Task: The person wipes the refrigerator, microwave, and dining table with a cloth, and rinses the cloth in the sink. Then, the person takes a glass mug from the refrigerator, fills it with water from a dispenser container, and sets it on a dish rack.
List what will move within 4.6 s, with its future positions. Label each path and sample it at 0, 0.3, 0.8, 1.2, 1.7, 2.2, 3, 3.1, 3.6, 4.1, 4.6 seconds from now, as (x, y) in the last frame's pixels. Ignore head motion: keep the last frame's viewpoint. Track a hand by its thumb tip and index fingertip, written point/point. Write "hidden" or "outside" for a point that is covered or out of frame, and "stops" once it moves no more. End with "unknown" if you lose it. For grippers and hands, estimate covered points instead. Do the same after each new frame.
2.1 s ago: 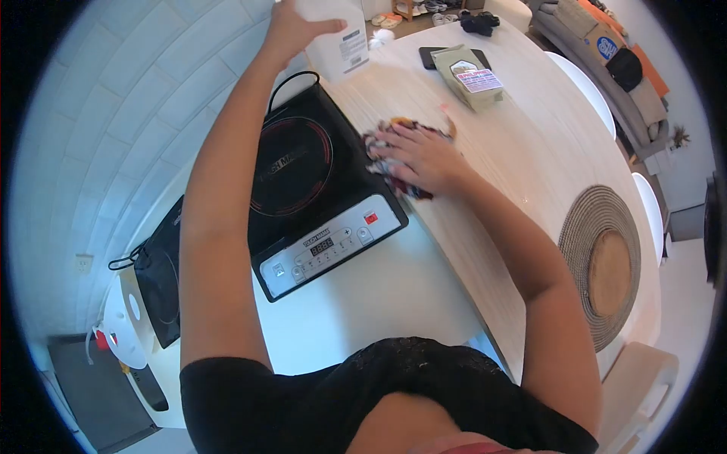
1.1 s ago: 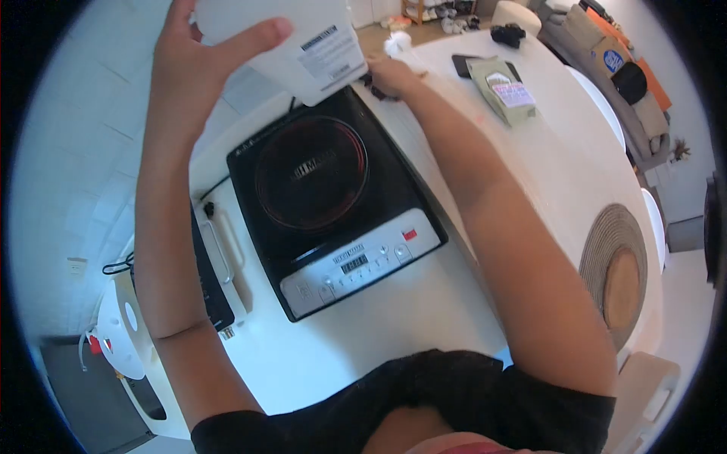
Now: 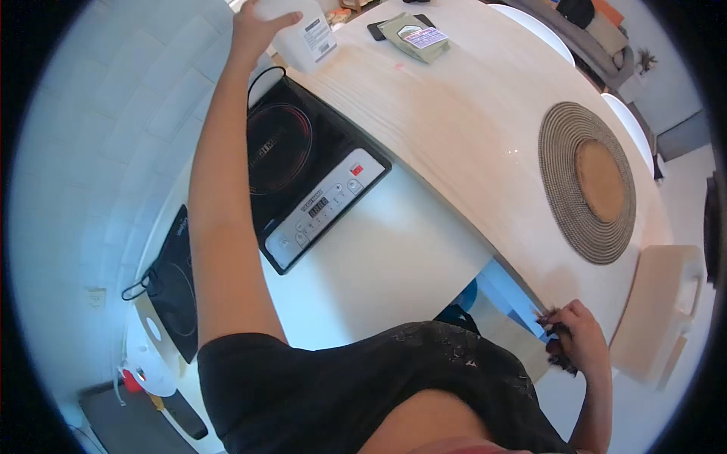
multicolored cleaning cloth with yellow side: (559, 339) (545, 334) (546, 334) (554, 321) (555, 320) (557, 325) (545, 285) (547, 284) (549, 275) (549, 280) (549, 283)
green pouch with purple label: (416, 37) (416, 37) (416, 37) (416, 37) (416, 37) (416, 37) (418, 39) (417, 39) (414, 38) (394, 58) (344, 91)
left hand: (295, 17)/(259, 0) (304, 30)/(266, 11) (297, 32)/(260, 11) (358, 182)/(355, 141) (268, 262)/(249, 260) (256, 264)/(272, 242) (411, 39)/(405, 54) (407, 38)/(402, 52) (400, 43)/(395, 50) (371, 69)/(370, 75) (315, 102)/(302, 102)
right hand: (560, 343)/(554, 334) (547, 332)/(551, 318) (547, 331)/(555, 314) (557, 316)/(563, 302) (557, 316)/(563, 301) (558, 319)/(566, 306) (548, 286)/(557, 272) (551, 283)/(559, 270) (552, 274)/(560, 260) (553, 277)/(562, 264) (554, 278)/(562, 266)

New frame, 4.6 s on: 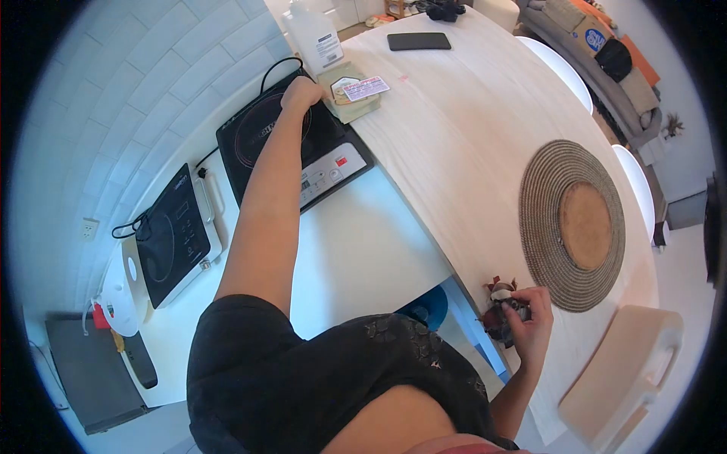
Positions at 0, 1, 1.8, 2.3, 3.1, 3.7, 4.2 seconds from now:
multicolored cleaning cloth with yellow side: (501, 312) (439, 201) (553, 279) (590, 310) (590, 344) (522, 385) (471, 188)
round woven placemat: (571, 226) (571, 226) (571, 226) (578, 232) (554, 302) (350, 401) (335, 404)
round wooden plate: (586, 226) (586, 226) (586, 226) (592, 233) (572, 295) (354, 434) (342, 417)
left hand: (321, 96)/(311, 94) (331, 73)/(322, 78) (521, 212)/(508, 208) (558, 207)/(552, 201) (567, 347)/(558, 336) (343, 446)/(332, 445) (335, 425)/(327, 425)
right hand: (507, 309)/(518, 298) (439, 168)/(456, 146) (546, 410)/(554, 405) (610, 276)/(626, 268) (608, 320)/(605, 302) (543, 375)/(540, 366) (481, 167)/(482, 127)

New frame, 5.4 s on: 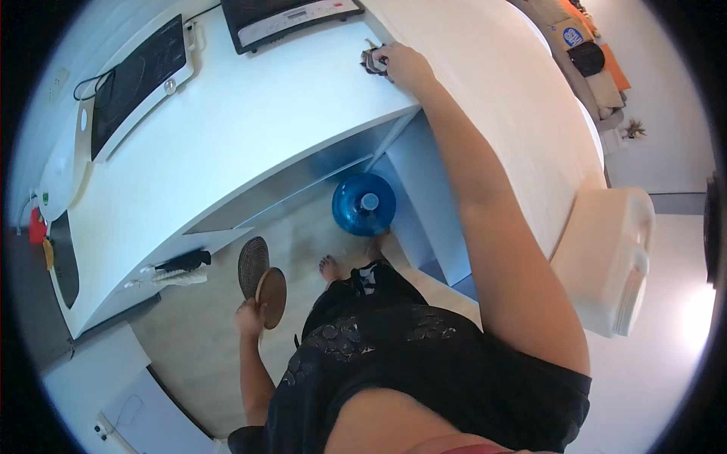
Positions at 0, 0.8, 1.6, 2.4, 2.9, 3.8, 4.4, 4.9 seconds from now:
multicolored cleaning cloth with yellow side: (376, 61) (356, 46) (412, 62) (250, 185) (473, 107) (572, 104) (430, 23) (470, 14)
round woven placemat: (254, 276) (264, 309) (263, 295) (278, 328) (273, 299) (294, 240) (276, 233) (281, 236)
round wooden plate: (270, 297) (282, 318) (279, 300) (290, 329) (285, 308) (296, 258) (287, 237) (288, 239)
left hand: (264, 306)/(255, 307) (273, 327)/(265, 332) (275, 310)/(267, 312) (285, 334)/(278, 338) (276, 315)/(267, 319) (281, 275)/(271, 280) (275, 245)/(262, 247) (269, 240)/(258, 248)
right hand: (392, 64)/(382, 59) (366, 51)/(365, 38) (415, 67)/(405, 48) (280, 185)/(256, 189) (500, 97)/(487, 84) (574, 105)/(577, 107) (435, 31)/(429, 20) (474, 11)/(467, 6)

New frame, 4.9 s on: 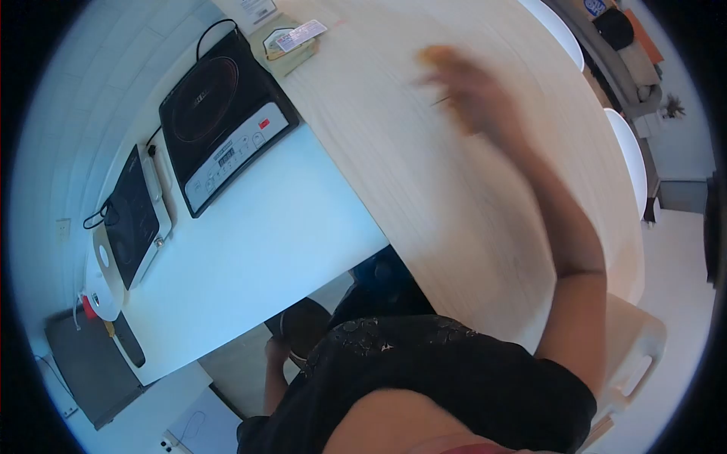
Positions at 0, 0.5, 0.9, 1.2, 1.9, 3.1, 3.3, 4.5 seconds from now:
multicolored cleaning cloth with yellow side: (449, 85) (427, 11) (597, 87) (417, 91) (519, 119) (568, 272) (517, 355) (597, 227)
round wooden plate: (304, 330) hidden hidden hidden hidden (293, 342) (298, 331) (306, 325)
left hand: (288, 336)/(281, 338) (290, 333)/(280, 336) (293, 315)/(284, 318) (296, 302)/(286, 303) (299, 313)/(289, 312) (287, 339)/(277, 333) (287, 340)/(278, 332) (295, 337)/(284, 333)
right hand: (453, 81)/(442, 66) (429, 17)/(423, 9) (598, 81)/(597, 71) (407, 97)/(396, 88) (524, 115)/(513, 104) (573, 283)/(592, 283) (517, 370)/(534, 364) (615, 232)/(610, 224)

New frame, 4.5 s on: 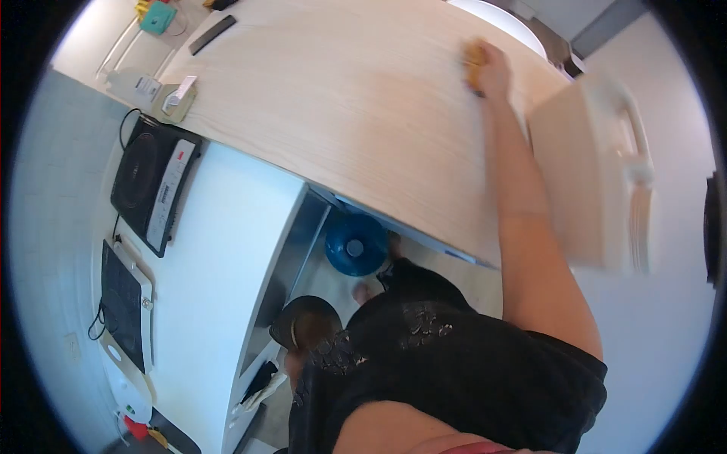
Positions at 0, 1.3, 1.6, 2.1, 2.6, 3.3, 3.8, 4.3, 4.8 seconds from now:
multicolored cleaning cloth with yellow side: (474, 65) (366, 25) (285, 131) (487, 300) (502, 237) (522, 246) stops
round woven placemat: (304, 325) (328, 325) (322, 326) (307, 350) (293, 389) (449, 39) (413, 69) stops
round wooden plate: (312, 331) (342, 326) (335, 327) (324, 353) (305, 398) outside (371, 41) (412, 57) (410, 56)
left hand: (308, 347)/(298, 350) (341, 346)/(333, 348) (330, 342)/(325, 347) (319, 364)/(312, 365) (296, 426)/(282, 430) outside (343, 18)/(336, 20) (379, 33)/(354, 41) (382, 37)/(362, 38)
right hand: (480, 48)/(476, 49) (363, 18)/(353, 12) (265, 130)/(271, 134) (473, 303)/(458, 291) (513, 254)/(511, 241) (504, 104)/(498, 101) (482, 94)/(496, 92) stops

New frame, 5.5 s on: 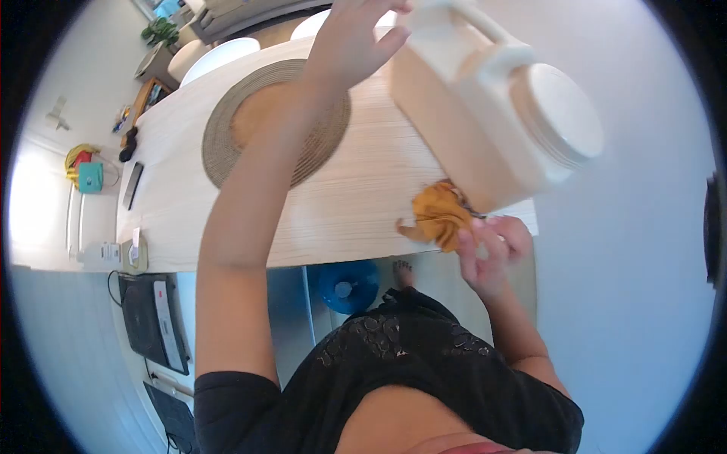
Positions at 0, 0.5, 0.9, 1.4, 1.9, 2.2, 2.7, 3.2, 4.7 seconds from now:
multicolored cleaning cloth with yellow side: (441, 216) (441, 216) (441, 216) (441, 216) (441, 216) (441, 216) (436, 212) (251, 243) (474, 192)
large white water dispenser container: (491, 104) (492, 119) (461, 125) (235, 320) (207, 314) (194, 314) (192, 323) (198, 320) (198, 320)
left hand: (406, 31)/(401, 14) (500, 42)/(502, 37) (419, 33)/(409, 20) (154, 335)/(138, 323) (143, 322)/(140, 314) (139, 314)/(132, 305) (140, 353)/(119, 346) (159, 429)/(154, 434) (359, 316)/(357, 306)
right hand: (460, 234)/(476, 219) (508, 208)/(579, 163) (504, 258)/(581, 150) (326, 403)/(316, 296) (271, 370)/(248, 293) (259, 364)/(227, 303) (440, 227)/(445, 209) (247, 255)/(244, 232) (485, 210)/(468, 191)

